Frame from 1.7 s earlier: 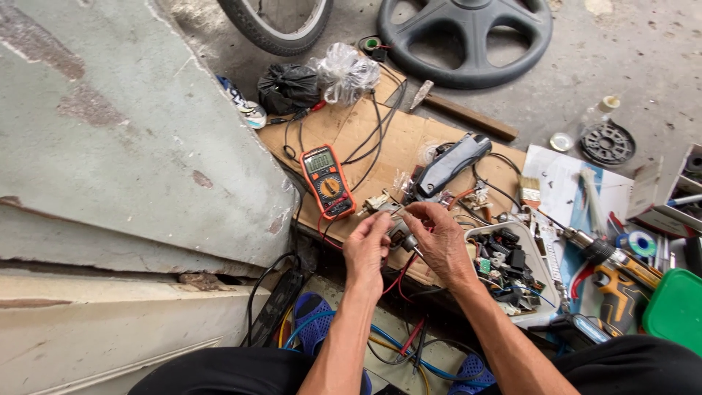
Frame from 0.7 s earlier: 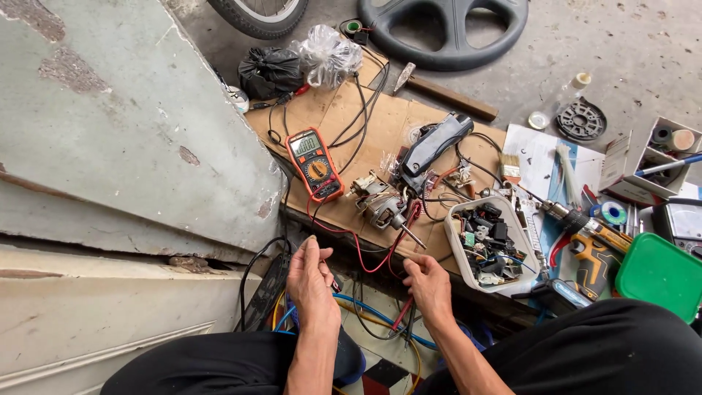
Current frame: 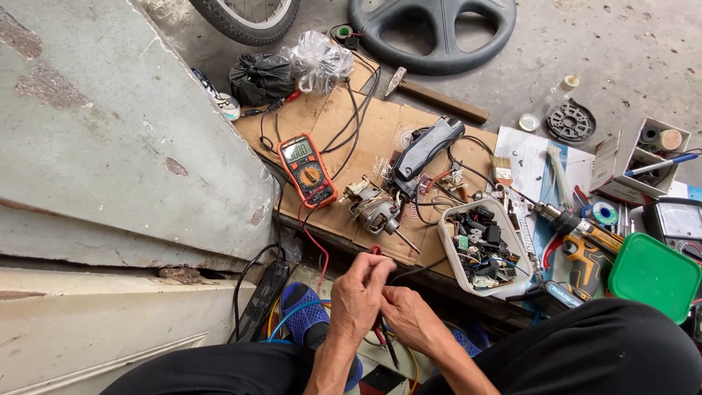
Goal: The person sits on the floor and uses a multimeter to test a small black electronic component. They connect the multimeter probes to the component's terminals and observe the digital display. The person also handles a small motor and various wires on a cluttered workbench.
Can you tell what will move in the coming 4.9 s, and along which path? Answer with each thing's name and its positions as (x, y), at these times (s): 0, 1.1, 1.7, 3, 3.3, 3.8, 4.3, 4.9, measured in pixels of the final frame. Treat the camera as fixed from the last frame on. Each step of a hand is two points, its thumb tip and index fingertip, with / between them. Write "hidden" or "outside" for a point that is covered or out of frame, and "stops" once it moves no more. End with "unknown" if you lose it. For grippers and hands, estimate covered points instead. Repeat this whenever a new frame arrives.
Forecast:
red multimeter probe: (380, 335) (488, 299) (393, 262) (415, 258) (401, 265) (397, 288) (389, 285) (387, 287)
black multimeter probe: (391, 346) (502, 291) (409, 260) (419, 244) (400, 246) (399, 258) (397, 263) (396, 263)
left hand: (387, 266)/(389, 269) (320, 245)/(322, 252) (348, 248)/(360, 238) (369, 250)/(374, 242) (389, 264)/(391, 262) (360, 253)/(364, 246) stops
right hand: (375, 295)/(391, 315) (496, 286)/(445, 278) (391, 280)/(376, 268) (386, 263)/(394, 269) (378, 270)/(382, 281) (388, 265)/(384, 267) (380, 270)/(380, 270) (379, 269)/(378, 270)

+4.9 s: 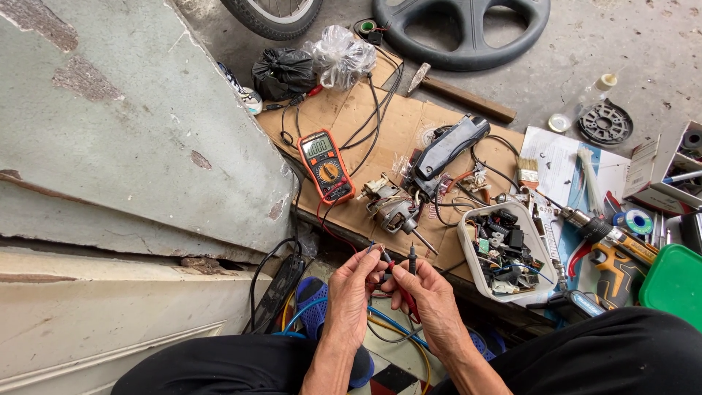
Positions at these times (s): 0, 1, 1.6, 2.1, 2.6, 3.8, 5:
small black capacitor with wire leads: (384, 282) hidden (378, 309) (380, 309) (380, 309) (390, 303) (388, 306)
red multimeter probe: (403, 287) (382, 287) (400, 302) (400, 308) (398, 309) (403, 301) (401, 304)
black multimeter probe: (412, 264) (423, 290) (429, 302) (424, 297) (423, 298) (420, 289) (419, 293)
left hand: (377, 254)/(382, 249) (378, 254)/(377, 252) (385, 258)/(385, 256) (394, 263)/(395, 258) stops
right hand: (395, 270)/(394, 271) (413, 259)/(396, 248) (413, 261)/(404, 248) (404, 265)/(392, 254) stops

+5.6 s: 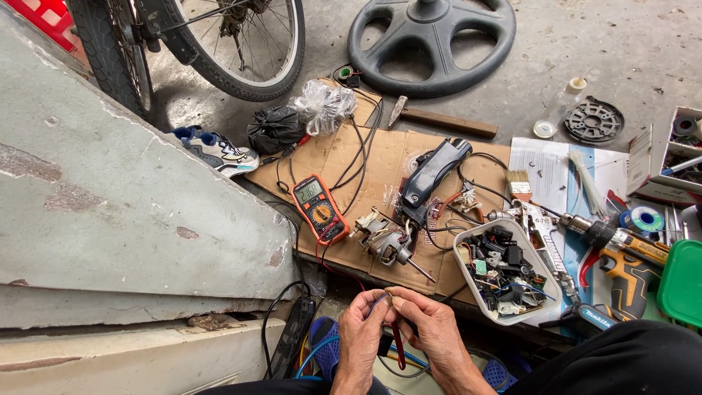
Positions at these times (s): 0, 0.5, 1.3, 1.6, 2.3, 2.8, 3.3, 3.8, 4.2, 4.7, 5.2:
small black capacitor with wire leads: (385, 345) (385, 345) (385, 345) (385, 345) (385, 347) (375, 333) (393, 334) (393, 354) (402, 354) (400, 353) (389, 347)
red multimeter probe: (398, 341) (398, 342) (398, 342) (398, 342) (401, 341) (423, 369) outside stops
black multimeter probe: (414, 328) (413, 329) (413, 329) (412, 329) (409, 324) (425, 339) (460, 365) stops
left hand: (388, 296)/(390, 295) (388, 297)/(390, 296) (388, 297)/(390, 296) (388, 297)/(391, 296) (387, 298)/(389, 296) (373, 296)/(374, 287) (391, 304)/(389, 295) (396, 312)/(398, 314) (401, 310)/(405, 312) (398, 305)/(402, 310) (373, 297)/(386, 295)
right hand: (397, 302)/(385, 290) (397, 302)/(385, 291) (397, 302)/(385, 291) (397, 302)/(385, 291) (400, 297)/(390, 289) (402, 354)/(410, 345) (393, 307)/(389, 305) (404, 297)/(408, 313) (411, 290)/(414, 308) (405, 296)/(400, 300) (412, 281)/(411, 290)

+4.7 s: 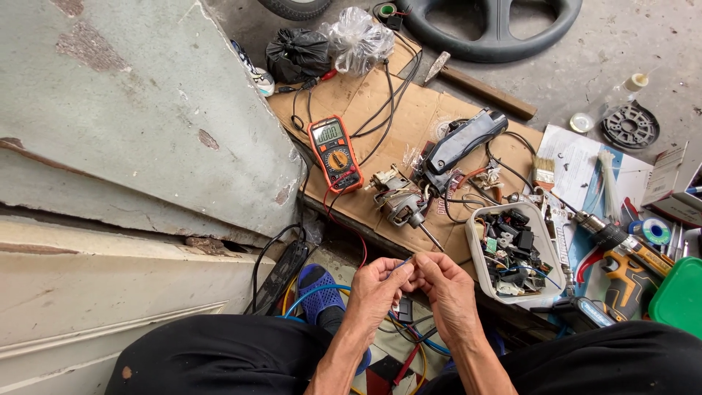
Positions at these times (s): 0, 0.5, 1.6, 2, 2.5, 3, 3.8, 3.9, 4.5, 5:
small black capacitor with wire leads: (404, 311) (393, 303) (414, 216) (417, 215) (417, 217) (417, 217) (415, 221) (415, 221) (405, 219) (407, 218)
left hand: (412, 264)/(412, 271) (386, 252)/(397, 253) (399, 191)/(398, 188) (409, 186)/(408, 183) (407, 184)/(406, 187) (406, 185)/(405, 184) (410, 184)/(399, 182) (421, 198)/(411, 191) (402, 192)/(399, 186) (405, 193)/(402, 187)
right hand: (419, 257)/(412, 260) (428, 245)/(424, 253) (407, 193)/(406, 194) (408, 185)/(405, 188) (414, 190)/(412, 192) (420, 184)/(416, 189) (416, 189)/(419, 187) (416, 190)/(420, 187) (407, 200)/(406, 190) (411, 198)/(407, 196)

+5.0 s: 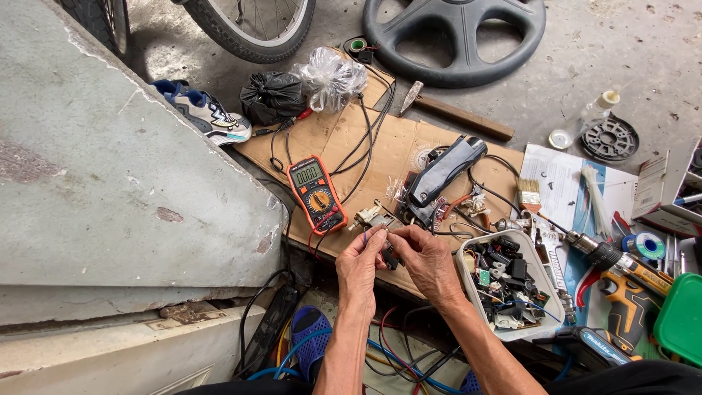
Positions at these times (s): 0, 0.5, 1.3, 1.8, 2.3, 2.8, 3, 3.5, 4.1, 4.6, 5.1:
small black capacitor with wire leads: (389, 259) (390, 259) hidden hidden hidden hidden hidden hidden (402, 280) (398, 316) hidden
left hand: (384, 233)/(382, 226) (389, 232)/(384, 227) (407, 236)/(401, 237) (413, 241)/(408, 241) (416, 246)/(410, 245) (414, 246)/(414, 247) (412, 243)/(410, 242) (417, 246)/(413, 247) (380, 274)/(391, 267) (387, 291)/(391, 287) (372, 254)/(368, 236)
right hand: (392, 237)/(387, 235) (390, 237)/(385, 234) (408, 231)/(415, 236) (428, 237)/(415, 222) (424, 242)/(415, 247) (418, 246)/(425, 249) (421, 251)/(420, 241) (425, 242)/(427, 248) (421, 253)/(424, 263) (393, 313)/(393, 298) (404, 296)/(405, 301)

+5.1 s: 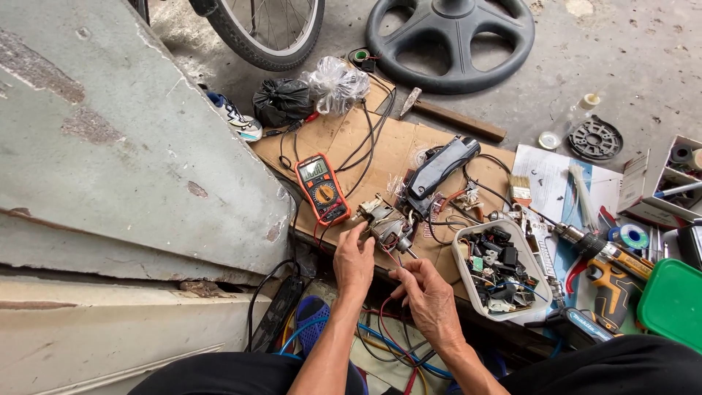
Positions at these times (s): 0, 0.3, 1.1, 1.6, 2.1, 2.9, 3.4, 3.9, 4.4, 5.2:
left hand: (371, 239)/(367, 223) (368, 238)/(367, 232) (365, 230)/(362, 227) (369, 206)/(369, 206) (380, 214)/(379, 213) (387, 224)/(386, 222) (379, 227)/(380, 233) (386, 230)/(393, 223) (385, 230)/(377, 234) (389, 233)/(390, 230)
right hand: (399, 271)/(400, 276) (411, 257)/(409, 262) (374, 237)/(377, 241) (383, 228)/(383, 225) (387, 216)/(384, 214) (385, 224)/(385, 223) (389, 225)/(390, 229) (394, 226)/(394, 230) (392, 226)/(392, 233) (398, 225)/(400, 235)

